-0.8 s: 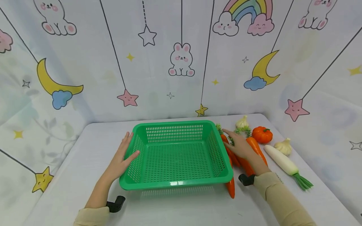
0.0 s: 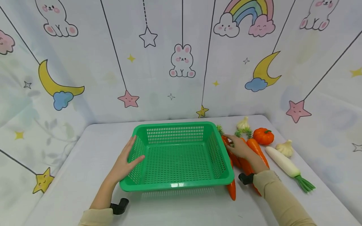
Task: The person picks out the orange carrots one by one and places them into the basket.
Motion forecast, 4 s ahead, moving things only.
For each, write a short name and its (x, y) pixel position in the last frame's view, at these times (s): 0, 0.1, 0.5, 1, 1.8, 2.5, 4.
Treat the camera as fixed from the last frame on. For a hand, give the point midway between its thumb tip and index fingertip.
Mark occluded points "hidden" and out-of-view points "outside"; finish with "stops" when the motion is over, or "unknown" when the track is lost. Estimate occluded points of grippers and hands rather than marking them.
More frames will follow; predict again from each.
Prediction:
orange carrot: (231, 153) (231, 153) (231, 153) (231, 152) (231, 150) (232, 146) (209, 146)
right hand: (225, 141) (225, 142) (226, 142) (225, 143) (227, 142) (230, 136) (209, 136)

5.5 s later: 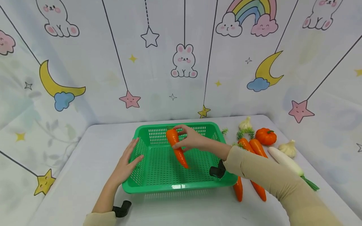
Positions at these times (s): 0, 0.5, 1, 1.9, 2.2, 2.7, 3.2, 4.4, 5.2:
orange carrot: (177, 148) (165, 150) (155, 156) (153, 161) (152, 164) stops
right hand: (174, 138) (161, 142) (151, 149) (150, 154) (149, 156) (150, 155) (153, 152) (174, 144) (209, 131)

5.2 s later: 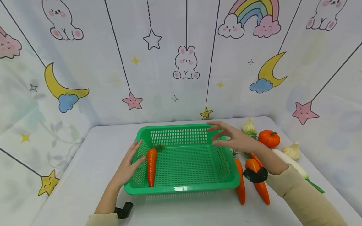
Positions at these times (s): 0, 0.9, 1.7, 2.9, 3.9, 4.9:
orange carrot: hidden hidden hidden hidden (234, 151) (237, 143)
right hand: (211, 133) (230, 127) (228, 134) unknown

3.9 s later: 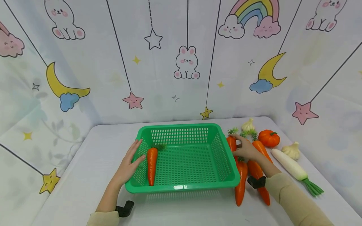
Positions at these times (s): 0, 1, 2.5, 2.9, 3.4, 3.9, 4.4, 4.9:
orange carrot: (234, 151) (236, 143) (192, 179) stops
right hand: (230, 144) (235, 132) (200, 132) (196, 134) (186, 144) (182, 160) (182, 178) (183, 182)

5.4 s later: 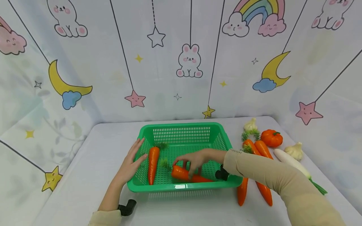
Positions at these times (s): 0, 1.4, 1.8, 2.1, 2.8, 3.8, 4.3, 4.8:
orange carrot: (190, 176) (165, 164) stops
right hand: (182, 174) (165, 154) (165, 155) (168, 151) (174, 143) (228, 133) (244, 143) (251, 156)

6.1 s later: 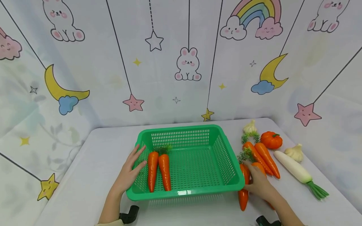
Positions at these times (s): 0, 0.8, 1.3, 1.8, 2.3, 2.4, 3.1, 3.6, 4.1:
orange carrot: (244, 185) (248, 173) (248, 159) (236, 148) (216, 144) (212, 144) (185, 154) (176, 161) (176, 166)
right hand: (242, 174) (249, 161) (250, 146) (235, 136) (214, 132) (210, 132) (184, 145) (174, 153) (174, 159)

